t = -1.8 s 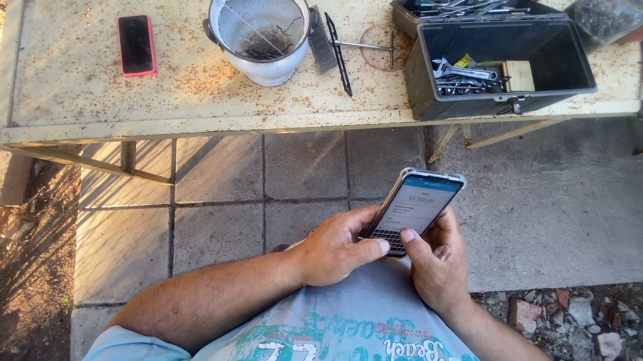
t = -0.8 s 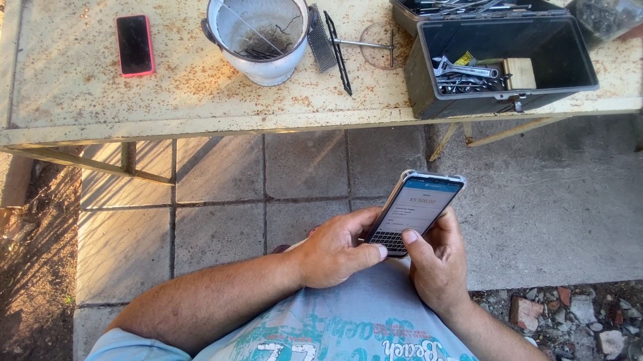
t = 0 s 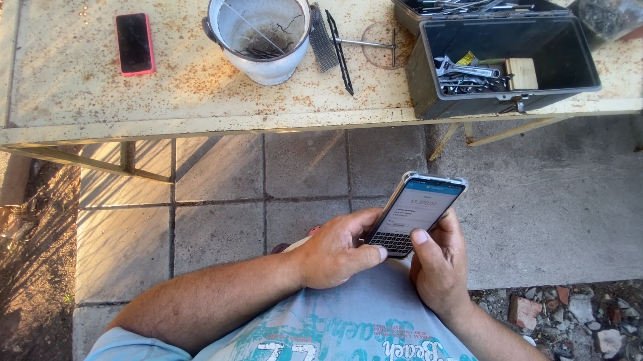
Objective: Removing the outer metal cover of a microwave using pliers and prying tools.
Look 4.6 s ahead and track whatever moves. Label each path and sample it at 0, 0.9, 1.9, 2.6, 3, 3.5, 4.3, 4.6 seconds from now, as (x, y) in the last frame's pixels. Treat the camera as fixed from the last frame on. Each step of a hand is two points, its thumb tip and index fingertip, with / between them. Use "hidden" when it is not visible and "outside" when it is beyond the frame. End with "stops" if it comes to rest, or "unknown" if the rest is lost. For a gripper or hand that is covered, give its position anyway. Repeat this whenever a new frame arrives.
smartphone in clear case: (414, 214) (416, 214) (421, 215) (413, 211) (405, 204) (404, 204) (411, 200) (421, 209)
left hand: (382, 253)/(408, 219) (383, 217)/(410, 214) (393, 236)/(413, 217) (382, 219)/(408, 215) (374, 210)/(400, 204) (374, 211)/(401, 205) (379, 205)/(409, 202) (389, 212)/(414, 209)
right hand: (419, 233)/(416, 206) (432, 237)/(420, 208) (434, 243)/(426, 211) (425, 245)/(415, 205) (418, 251)/(412, 201) (408, 257)/(411, 202) (426, 247)/(417, 205) (440, 235)/(430, 211)

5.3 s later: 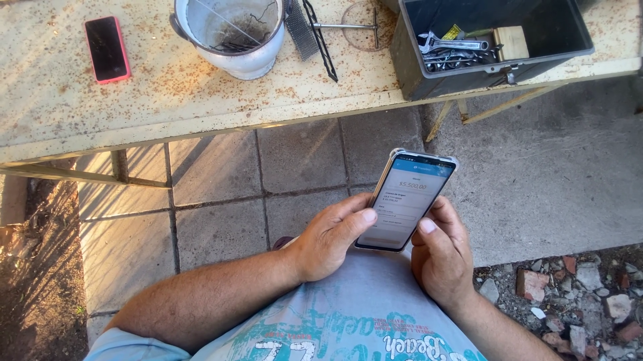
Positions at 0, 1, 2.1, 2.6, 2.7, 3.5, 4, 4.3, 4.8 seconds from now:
smartphone in clear case: (406, 200) (410, 210) (415, 214) (412, 214) (414, 215) (503, 236) (538, 243) (548, 247) (539, 249)
left hand: (370, 212)/(395, 202) (378, 244)/(398, 212) (387, 257)/(402, 214) (382, 252)/(400, 216) (381, 252)/(401, 215) (486, 253)/(498, 239) (526, 248)/(535, 247) (537, 264)/(538, 248) (528, 263)/(538, 250)
right hand: (426, 224)/(411, 197) (419, 222)/(412, 200) (441, 239)/(420, 207) (421, 244)/(416, 211) (422, 244)/(416, 214) (499, 268)/(494, 234) (531, 273)/(527, 242) (543, 271)/(537, 243) (533, 281)/(527, 247)

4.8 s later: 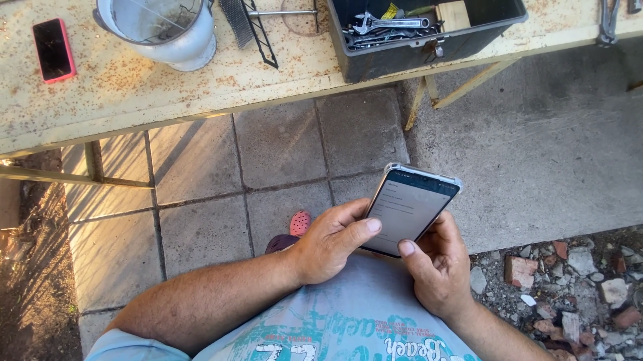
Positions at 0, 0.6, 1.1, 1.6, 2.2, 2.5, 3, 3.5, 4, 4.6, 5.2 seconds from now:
smartphone in clear case: (407, 211) (389, 207) (384, 199) (387, 196) (386, 195) (387, 194) (390, 193) (388, 188) (383, 184) (383, 188) (381, 189)
left hand: (377, 222)/(403, 211) (348, 212)/(382, 208) (342, 201)/(370, 220) (346, 199)/(374, 216) (345, 196)/(372, 213) (344, 197)/(377, 206) (347, 196)/(377, 209) (346, 191)/(375, 204) (342, 187)/(370, 202) (340, 189)/(371, 203) (338, 191)/(372, 200)
right hand: (406, 244)/(410, 212) (393, 243)/(396, 209) (376, 245)/(393, 195) (375, 244)/(394, 193) (381, 242)/(395, 193) (380, 242)/(396, 191) (382, 240)/(399, 189) (381, 237)/(399, 184) (375, 231)/(391, 182) (374, 236)/(392, 187) (371, 238)/(389, 187)

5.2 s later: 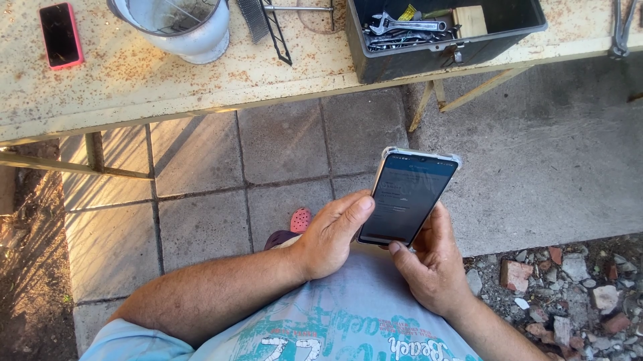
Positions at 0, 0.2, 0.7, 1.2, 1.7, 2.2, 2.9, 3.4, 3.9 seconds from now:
smartphone in clear case: (407, 198) (407, 198) (406, 196) (407, 193) (408, 189) (413, 191) (423, 199) (417, 194) (418, 196)
left hand: (369, 199)/(399, 209) (368, 198)/(394, 214) (367, 199)/(399, 209) (368, 194)/(399, 207) (369, 188)/(399, 199) (375, 188)/(402, 200) (387, 195)/(411, 210) (386, 200)/(412, 198) (384, 209)/(415, 195)
right hand: (393, 245)/(412, 194) (393, 244)/(412, 195) (393, 244)/(414, 191) (393, 241)/(411, 192) (395, 235)/(410, 190) (400, 233)/(414, 201) (413, 235)/(424, 203) (409, 239)/(421, 195) (398, 233)/(423, 191)

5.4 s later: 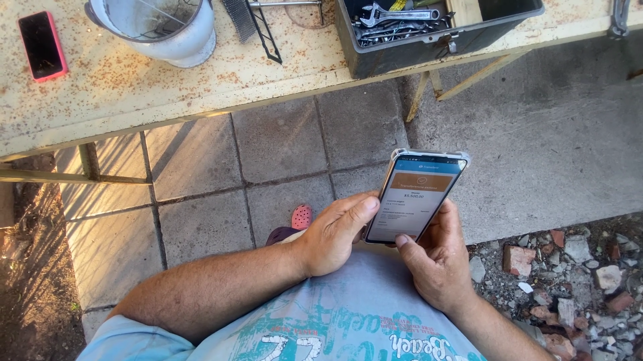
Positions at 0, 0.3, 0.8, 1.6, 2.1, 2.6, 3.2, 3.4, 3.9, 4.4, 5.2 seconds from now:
smartphone in clear case: (416, 198) (416, 199) (416, 197) (415, 190) (417, 191) (416, 189) (409, 186) (409, 185) (413, 188) (414, 192) (400, 189)
left hand: (376, 199)/(408, 211) (375, 203)/(403, 216) (376, 200)/(398, 220) (376, 192)/(402, 208) (377, 194)/(398, 216) (376, 194)/(391, 220) (371, 186)/(401, 198) (371, 183)/(403, 196) (375, 190)/(399, 208) (375, 195)/(402, 209) (360, 188)/(383, 213)
right hand: (401, 238)/(418, 196) (400, 239)/(419, 195) (400, 238)/(420, 194) (400, 232)/(417, 188) (404, 231)/(420, 190) (399, 234)/(418, 188) (399, 232)/(412, 186) (396, 230)/(412, 185) (406, 226)/(416, 190) (406, 228)/(414, 196) (411, 233)/(399, 189)

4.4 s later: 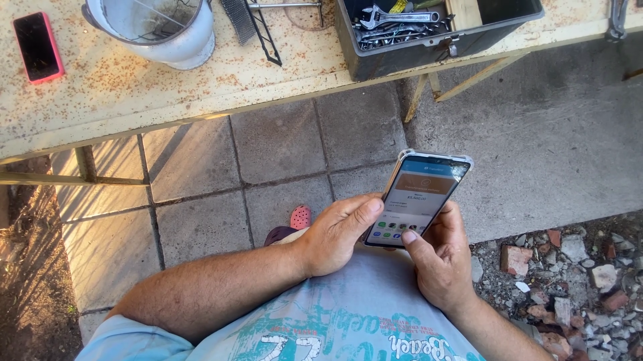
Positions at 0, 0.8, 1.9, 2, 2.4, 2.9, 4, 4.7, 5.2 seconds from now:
smartphone in clear case: (418, 199) (405, 195) (406, 201) (406, 200) (394, 197) (376, 196) (372, 197) (376, 191) (377, 189)
left hand: (380, 203)/(406, 215) (365, 195)/(387, 220) (365, 200)/(368, 230) (366, 202)/(378, 228) (354, 200)/(368, 233) (336, 203)/(372, 214) (330, 202)/(364, 218) (332, 194)/(366, 216) (333, 193)/(370, 201)
right hand: (410, 234)/(417, 202) (416, 239)/(403, 195) (425, 237)/(406, 196) (425, 237)/(409, 193) (415, 235)/(401, 198) (395, 235)/(384, 195) (384, 252)/(383, 199) (383, 245)/(399, 190) (385, 245)/(414, 186)

